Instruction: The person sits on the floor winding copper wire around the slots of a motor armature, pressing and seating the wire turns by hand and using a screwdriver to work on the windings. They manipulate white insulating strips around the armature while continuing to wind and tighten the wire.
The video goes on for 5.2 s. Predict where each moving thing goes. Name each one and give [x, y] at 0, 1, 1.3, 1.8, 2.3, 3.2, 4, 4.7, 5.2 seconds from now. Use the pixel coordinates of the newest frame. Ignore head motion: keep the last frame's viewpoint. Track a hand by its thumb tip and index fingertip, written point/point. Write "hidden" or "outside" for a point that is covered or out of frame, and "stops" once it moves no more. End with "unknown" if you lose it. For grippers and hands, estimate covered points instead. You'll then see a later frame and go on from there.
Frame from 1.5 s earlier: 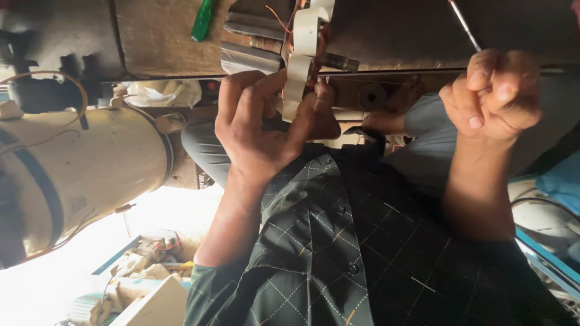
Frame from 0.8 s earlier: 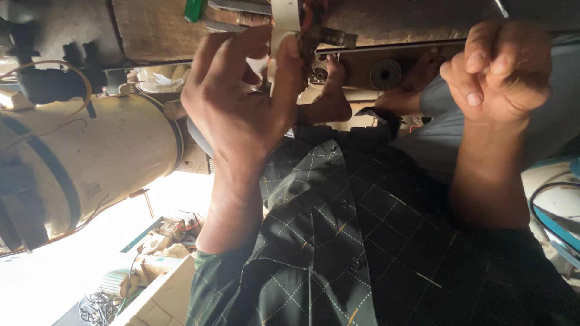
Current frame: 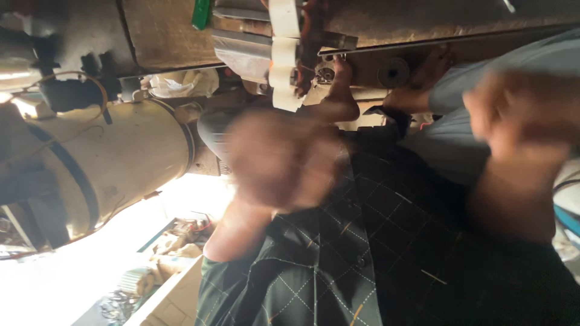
thin copper winding wire: hidden hidden [292, 60] [280, 83] [259, 85] [293, 68] [286, 39] [308, 97] [351, 114]
left hand: [356, 128]/[334, 100] [158, 63]/[148, 46] [285, 194]/[305, 151] [285, 277]/[305, 252] [220, 249]/[276, 197] [299, 203]/[331, 184] [216, 56]/[221, 40] [279, 207]/[288, 170] [289, 200]/[298, 149]
right hand: [518, 128]/[507, 124] [420, 90]/[412, 87] [380, 113]/[373, 110] [397, 114]/[390, 109] [388, 130]/[382, 122] [466, 141]/[469, 127] [327, 73]/[314, 61] [458, 142]/[443, 133] [472, 142]/[466, 128]

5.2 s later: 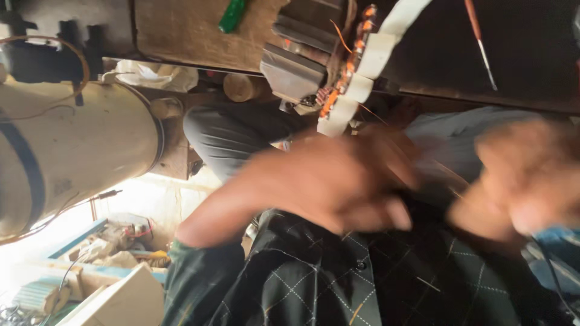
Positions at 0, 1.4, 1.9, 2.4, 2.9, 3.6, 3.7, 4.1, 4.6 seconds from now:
thin copper winding wire: [435, 165] [391, 116] [395, 117] [407, 87] [428, 114] [467, 162] [380, 112] [408, 113] [392, 110]
left hand: [411, 232]/[422, 191] [310, 88]/[320, 68] [310, 86]/[318, 70] [311, 79]/[310, 70] [311, 79]/[313, 72] [407, 198]/[423, 167] [440, 288]/[456, 255] [344, 100]/[369, 72] [319, 87]/[329, 57]
right hand: [506, 198]/[511, 188] [468, 141]/[457, 139] [463, 137]/[448, 133] [438, 119]/[438, 104] [426, 127]/[425, 113] [550, 198]/[539, 188] [488, 192]/[479, 183] [547, 167]/[522, 167] [479, 146]/[468, 131]

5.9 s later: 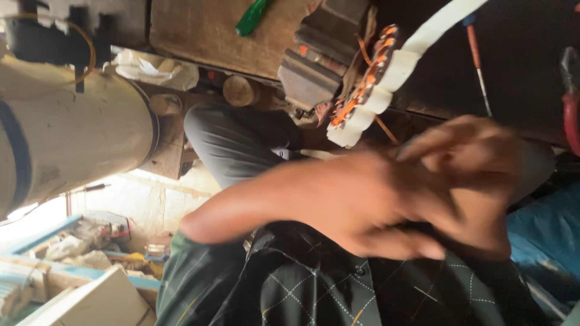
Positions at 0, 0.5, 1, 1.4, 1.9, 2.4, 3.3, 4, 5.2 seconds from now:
thin copper winding wire: [387, 131] [386, 132] [376, 130] [424, 150] [397, 132] [399, 132] [372, 102] [408, 131] [380, 134]
left hand: [437, 237]/[446, 214] [472, 276]/[498, 229] [404, 244]/[414, 222] [406, 176]/[408, 164] [367, 144]/[382, 118] [378, 123]/[390, 106] [326, 105]/[331, 98] [350, 122]/[353, 81] [440, 255]/[466, 216]
right hand: [447, 192]/[436, 188] [462, 198]/[451, 194] [456, 202]/[446, 198] [523, 197]/[506, 191] [507, 198]/[495, 186] [485, 185]/[485, 171] [402, 157]/[395, 152] [474, 189]/[453, 178] [479, 205]/[458, 196]

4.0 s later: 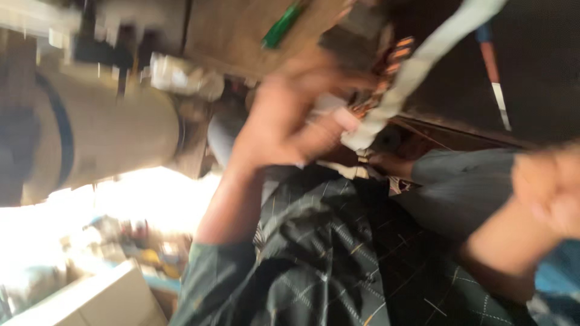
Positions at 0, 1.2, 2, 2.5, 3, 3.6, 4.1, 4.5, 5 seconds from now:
thin copper winding wire: [430, 139] [402, 139] [406, 116] [391, 138] [400, 142] [390, 138] [385, 138] [434, 177] [416, 141]
left hand: [372, 123]/[377, 84] [465, 259]/[494, 220] [358, 165]/[360, 142] [419, 252]/[433, 225] [415, 269]/[433, 228] [388, 210]/[405, 185] [413, 254]/[436, 225] [408, 168]/[407, 147] [361, 122]/[373, 97]
right hand: [502, 199]/[478, 187] [507, 220]/[484, 211] [441, 159]/[445, 134] [473, 195]/[455, 191] [477, 202]/[470, 197] [441, 184]/[432, 184] [455, 206]/[440, 205] [519, 232]/[512, 225] [534, 217]/[530, 213]

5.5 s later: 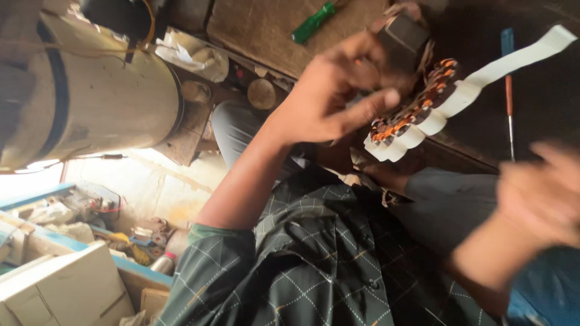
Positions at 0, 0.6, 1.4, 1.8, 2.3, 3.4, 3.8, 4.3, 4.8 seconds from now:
thin copper winding wire: [453, 149] [445, 158] [427, 133] [421, 156] [467, 200] [487, 211] [465, 151] [443, 155] [421, 149]
left hand: [385, 108]/[368, 108] [415, 137]/[419, 112] [427, 169]/[425, 167] [469, 287]/[477, 256] [439, 224]/[455, 198] [502, 254]/[508, 222] [396, 127]/[393, 114] [367, 113]/[380, 101] [376, 115]/[373, 109]
right hand: [503, 203]/[496, 195] [550, 242]/[534, 233] [425, 186]/[425, 181] [490, 241]/[477, 233] [511, 243]/[501, 235] [543, 254]/[527, 252] [498, 205]/[488, 192] [468, 189]/[465, 175] [441, 178]/[439, 168]

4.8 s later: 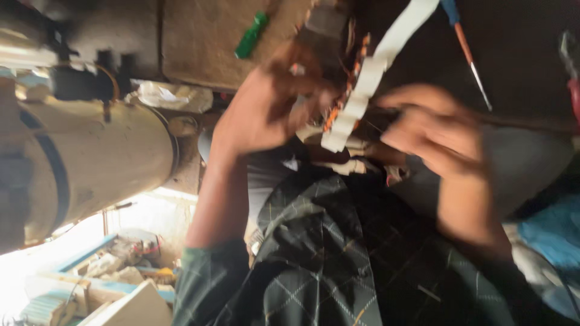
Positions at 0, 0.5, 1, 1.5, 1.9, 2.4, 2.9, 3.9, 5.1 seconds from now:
thin copper winding wire: [373, 125] [361, 111] [361, 106] [366, 106] [368, 135] [369, 133] [413, 170] [404, 128] [441, 189]
left hand: [319, 105]/[317, 100] [321, 103]/[311, 104] [332, 99]/[320, 103] [338, 112]/[321, 98] [403, 244]/[430, 211] [420, 229]/[446, 191] [407, 239]/[410, 176] [348, 124]/[358, 89] [402, 208]/[407, 166]
right hand: [403, 148]/[399, 139] [373, 134]/[369, 128] [390, 147]/[380, 129] [386, 148]/[383, 143] [445, 182]/[431, 184] [460, 194]/[439, 188] [465, 173]/[449, 168] [496, 163]/[493, 143] [547, 185]/[539, 187]

